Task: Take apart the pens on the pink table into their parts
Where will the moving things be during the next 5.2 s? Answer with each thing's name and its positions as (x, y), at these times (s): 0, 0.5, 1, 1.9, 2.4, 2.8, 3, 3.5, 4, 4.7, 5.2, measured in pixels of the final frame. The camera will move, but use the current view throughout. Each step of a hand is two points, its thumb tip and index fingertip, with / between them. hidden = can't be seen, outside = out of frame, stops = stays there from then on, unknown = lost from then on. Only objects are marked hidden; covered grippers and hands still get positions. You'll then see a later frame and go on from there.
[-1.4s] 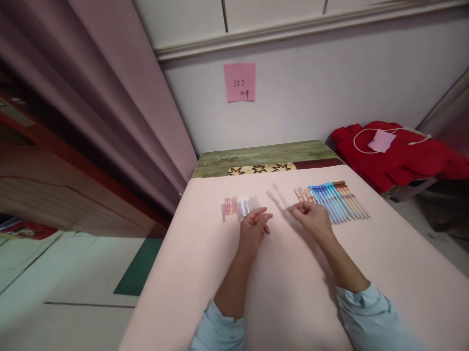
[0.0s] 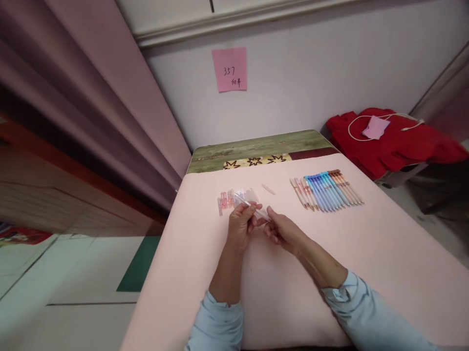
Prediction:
pink pen: (254, 209) (252, 208) (251, 208) (246, 205) (218, 200) (221, 199) (220, 198) (223, 200) (229, 200) hidden hidden
pink pen: (298, 193) (298, 193) (298, 193) (298, 193) (298, 193) (298, 193) (298, 193) (298, 193) (298, 193) (298, 193) (286, 188)
translucent pink pen grip: (268, 189) (268, 189) (268, 189) (268, 189) (268, 189) (266, 189) (261, 193) stops
left hand: (255, 206)/(255, 206) (255, 206)/(254, 205) (255, 206)/(253, 204) (251, 204)/(248, 204) (228, 200)/(225, 205) (234, 198)/(231, 202) (232, 198)/(231, 202) (235, 199)/(232, 203) (240, 203)/(235, 203) (253, 207)/(253, 205) (263, 209)/(262, 208)
right hand: (265, 210)/(261, 226) (263, 215)/(265, 218) (265, 210)/(263, 221) (261, 218)/(264, 221) (268, 197)/(269, 201) (273, 192)/(272, 193) (268, 197)/(267, 199) (256, 203)/(258, 203) (251, 205)/(251, 204) (303, 199)/(306, 201) (294, 199)/(296, 201)

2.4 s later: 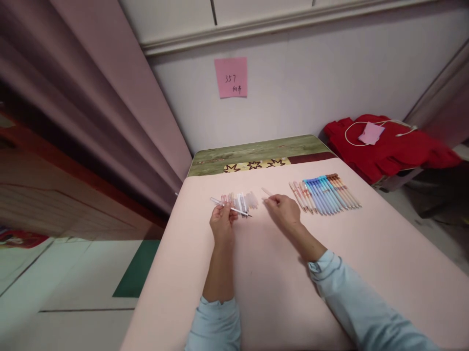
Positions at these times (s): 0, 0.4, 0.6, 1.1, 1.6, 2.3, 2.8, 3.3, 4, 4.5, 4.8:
pink pen: (219, 203) (223, 202) (221, 201) (224, 203) (230, 203) hidden hidden hidden hidden hidden hidden
pink pen: (295, 194) (295, 194) (295, 194) (295, 194) (295, 194) (295, 194) (287, 191) (257, 213) (251, 213) stops
left hand: (229, 203)/(226, 208) (235, 201)/(232, 205) (233, 201)/(232, 205) (236, 202)/(233, 206) (241, 206)/(236, 206) (254, 209)/(253, 208) (264, 212)/(263, 211) (255, 208)/(257, 208) (256, 211)/(256, 210) (254, 209)/(254, 208) (253, 208)/(251, 207)
right hand: (268, 200)/(270, 204) (273, 196)/(273, 196) (268, 200)/(267, 203) (256, 206)/(258, 206) (252, 208)/(252, 207) (303, 202)/(306, 204) (294, 202)/(296, 204) (263, 213)/(260, 225) (259, 223)/(263, 228) (262, 215)/(261, 223) (261, 218)/(262, 222)

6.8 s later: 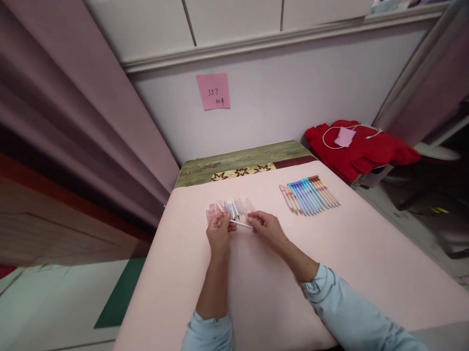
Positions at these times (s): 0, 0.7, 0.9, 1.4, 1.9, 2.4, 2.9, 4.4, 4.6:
pink pen: (287, 199) (287, 199) (287, 199) (287, 199) (286, 197) (285, 195) (285, 193) (233, 206) (233, 206)
white pen refill: (241, 223) (247, 212) stops
left hand: (230, 214)/(226, 214) (236, 216)/(231, 215) (235, 217)/(231, 216) (247, 230)/(237, 214) (262, 207)/(251, 174) (253, 215)/(251, 206) (233, 206)/(232, 207) (235, 206)/(237, 206) (234, 206)/(236, 205)
right hand: (249, 220)/(248, 218) (252, 215)/(250, 212) (253, 215)/(251, 211) (258, 221)/(261, 201) (291, 192)/(287, 154) (295, 198)/(295, 187) (293, 203)/(293, 202) (243, 215)/(244, 221) (243, 215)/(247, 220)

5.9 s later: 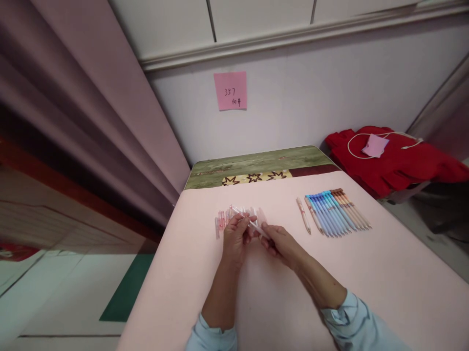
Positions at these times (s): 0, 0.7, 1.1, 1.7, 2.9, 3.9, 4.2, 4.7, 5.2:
pink pen: (249, 221) (223, 210) (222, 211) (230, 217) hidden hidden hidden hidden hidden
pink pen: (303, 215) (303, 215) (303, 215) (303, 215) (256, 230) (252, 225) (251, 225) (252, 225) (247, 223)
left hand: (249, 217)/(248, 217) (232, 214)/(228, 215) (232, 214)/(230, 213) (237, 224)/(234, 230) (252, 222)/(256, 218) (251, 220)/(251, 219) (249, 219)/(250, 219) stops
right hand: (262, 224)/(257, 235) (260, 226)/(260, 227) (260, 229)/(259, 222) (288, 215)/(290, 216) (265, 230)/(258, 244) (260, 235)/(261, 237) (261, 234)/(263, 237) (262, 229)/(260, 240) (260, 234)/(262, 237)

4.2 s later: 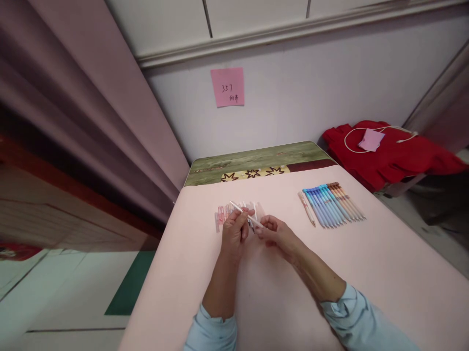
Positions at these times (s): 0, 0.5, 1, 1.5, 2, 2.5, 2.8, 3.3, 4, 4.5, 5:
pink pen: (247, 214) (248, 215) (244, 213) (216, 208) (227, 214) (218, 212) (227, 213) hidden hidden hidden hidden
pink pen: (306, 210) (306, 210) (306, 210) (306, 210) (306, 210) (306, 210) (306, 210) (308, 200) (258, 228) (252, 226) (251, 222)
left hand: (247, 212)/(248, 213) (247, 212)/(248, 213) (245, 211)/(245, 213) (226, 208)/(225, 213) (245, 213)/(243, 218) (226, 209)/(226, 218) (233, 211)/(230, 211) (232, 212)/(231, 211) (255, 217)/(258, 216) (256, 216)/(257, 219) (253, 214)/(254, 215)
right hand: (258, 226)/(260, 229) (259, 221)/(258, 232) (257, 226)/(260, 229) (268, 214)/(265, 220) (260, 221)/(261, 221) (262, 222)/(261, 221) (262, 218)/(260, 213) (310, 212)/(314, 214) (262, 226)/(256, 241) (256, 233)/(262, 235) (258, 229)/(260, 232)

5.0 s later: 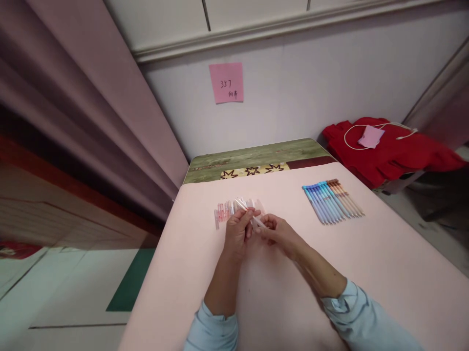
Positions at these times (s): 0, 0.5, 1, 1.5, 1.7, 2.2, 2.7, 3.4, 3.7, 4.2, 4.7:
pink pen: (251, 215) (250, 216) (249, 214) (239, 209) (216, 205) (220, 204) (226, 212) hidden hidden hidden hidden
white pen refill: hidden hidden hidden (250, 218) (239, 217) (255, 239) (255, 239) (242, 267) (253, 244) (250, 222) (248, 215)
left hand: (253, 211)/(254, 211) (250, 210)/(252, 211) (249, 209)/(250, 210) (241, 207)/(242, 207) (223, 205)/(224, 206) (228, 208)/(230, 211) (234, 214)/(231, 227) (214, 209)/(220, 217) (218, 209)/(224, 218) unknown
right hand: (258, 226)/(260, 229) (260, 218)/(259, 231) (258, 224)/(261, 227) (258, 227)/(260, 227) (264, 222)/(266, 227) (269, 219)/(268, 222) (265, 225)/(269, 231) (255, 269)/(257, 265) (259, 258)/(261, 257) (255, 234)/(255, 240) (316, 211)/(319, 216)

